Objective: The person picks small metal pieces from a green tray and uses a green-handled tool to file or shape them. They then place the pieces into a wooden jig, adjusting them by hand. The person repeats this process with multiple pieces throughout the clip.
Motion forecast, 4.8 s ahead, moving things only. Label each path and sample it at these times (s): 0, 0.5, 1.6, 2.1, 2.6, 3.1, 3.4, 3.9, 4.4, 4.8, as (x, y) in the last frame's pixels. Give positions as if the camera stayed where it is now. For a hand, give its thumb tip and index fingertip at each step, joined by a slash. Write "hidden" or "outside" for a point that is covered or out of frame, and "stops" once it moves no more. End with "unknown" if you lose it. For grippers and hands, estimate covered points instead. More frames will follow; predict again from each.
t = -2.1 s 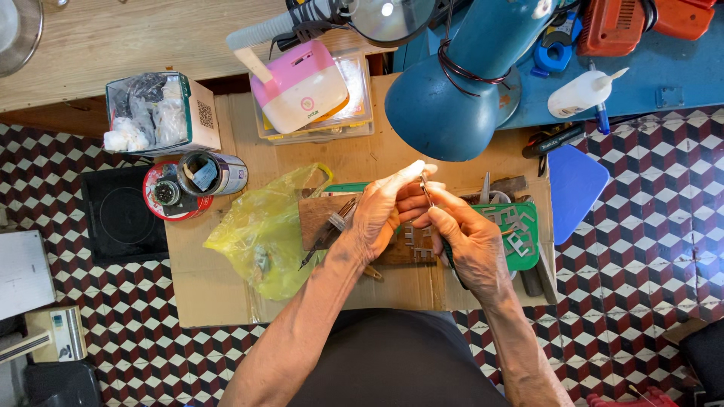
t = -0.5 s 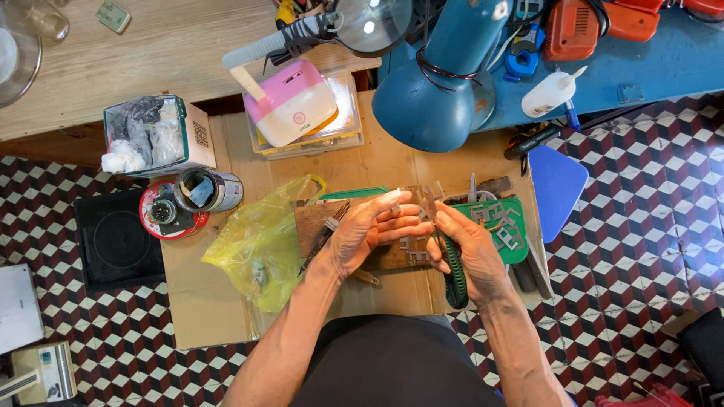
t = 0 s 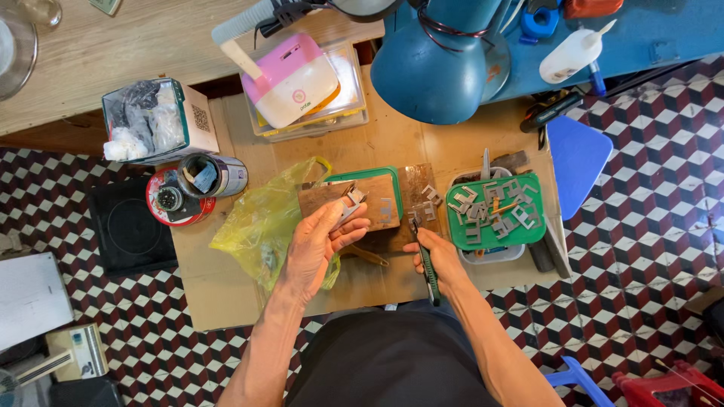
green-handled utility knife: (428, 267) (417, 253) hidden hidden (460, 265) stops
small transformer with laminated metal core: (352, 199) (352, 199) (352, 199) (350, 208) (353, 211) (353, 208) (355, 208) (363, 207) (380, 202) (383, 207)
thin E-shaped metal lamination: (352, 211) (345, 221) (388, 238) (379, 211) (359, 215) (356, 211) (355, 212) hidden hidden hidden
left hand: (334, 207)/(355, 201) (335, 227)/(353, 221) (382, 252)/(378, 243) (358, 231)/(325, 199) (350, 227)/(332, 201) (351, 223)/(338, 211) (351, 223)/(340, 210) (361, 223)/(349, 206) (382, 218)/(359, 192) (383, 222)/(366, 194)
right hand: (423, 233)/(414, 229) (413, 249)/(414, 246) (400, 241)/(393, 237) (386, 218)/(384, 212) (368, 223)/(367, 215) (366, 220)/(365, 211) (365, 221)/(363, 214) (369, 222)/(366, 210) (385, 228)/(386, 210) (390, 222)/(391, 204)

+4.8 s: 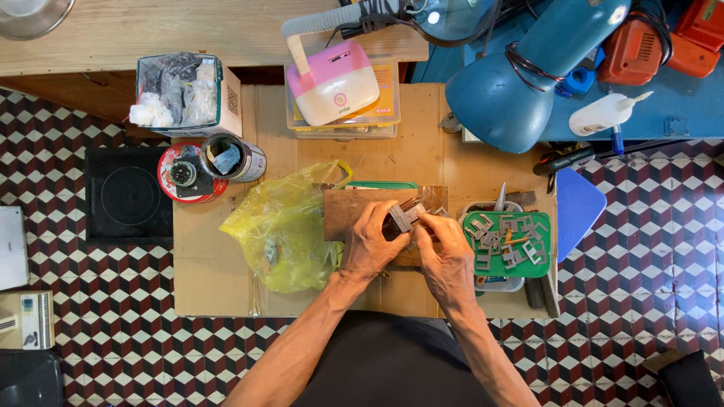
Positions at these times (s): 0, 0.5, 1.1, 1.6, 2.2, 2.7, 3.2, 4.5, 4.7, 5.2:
small transformer with laminated metal core: (402, 217) (393, 218) (383, 212) (391, 213) (391, 215) (391, 217) (393, 219) (395, 219) (394, 216) (390, 208)
thin E-shaped metal lamination: hidden hidden (437, 260) (437, 260) (437, 260) (437, 260) (437, 260) (470, 235) (487, 195) (493, 168)
left hand: (406, 231)/(395, 202) (392, 231)/(384, 203) (388, 224)/(372, 200) (388, 228)/(379, 201) (388, 230)/(378, 201) (388, 232)/(376, 203) (388, 234)/(378, 204) (389, 233)/(379, 204) (388, 230)/(378, 202) (385, 226)/(373, 193)
right hand: (419, 231)/(421, 215) (394, 231)/(399, 216) (426, 272)/(427, 266) (411, 247)/(429, 237) (428, 256)/(434, 255) (422, 249)/(422, 244) (439, 270)/(444, 268) (471, 249)/(480, 251) (488, 209)/(499, 213) (493, 183)/(502, 188)

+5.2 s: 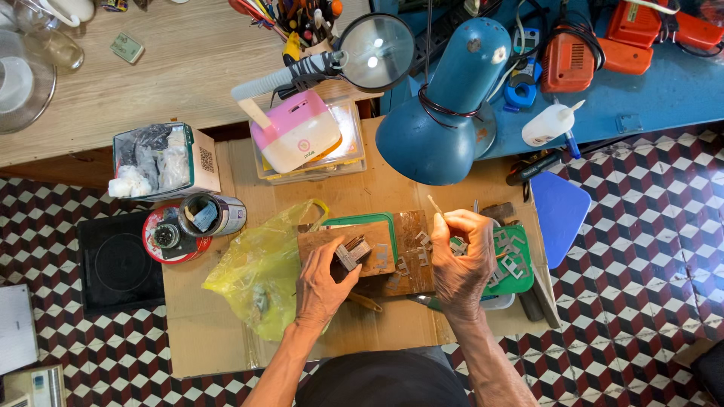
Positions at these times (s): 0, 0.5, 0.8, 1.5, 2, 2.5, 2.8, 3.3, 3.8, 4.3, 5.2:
green-handled utility knife: (430, 301) (430, 301) (430, 301) (430, 301) (430, 301) (430, 301) (430, 301) (430, 301) (446, 305) (436, 332) (432, 258)
thin E-shaped metal lamination: (434, 206) (430, 205) (431, 206) (420, 186) (421, 190) (422, 194) (421, 197) (419, 196) (407, 204) (407, 196) (421, 190)
left hand: (356, 267)/(340, 238) (361, 236)/(356, 216) (417, 206)/(423, 191) (410, 194)/(418, 178) (408, 191)/(420, 182) (410, 194)/(420, 184) (410, 196)/(421, 182) (412, 202)/(419, 189) (406, 213)/(409, 198) (405, 208)/(407, 190) (409, 194)/(422, 180)
right hand: (439, 219)/(447, 224) (434, 219)/(444, 224) (427, 217)/(437, 222) (428, 188)/(427, 183) (426, 188)/(425, 185) (427, 186)/(425, 186) (427, 188)/(425, 185) (448, 230)/(440, 230) (439, 325)/(434, 302) (438, 327)/(436, 295) (437, 204)/(415, 195)

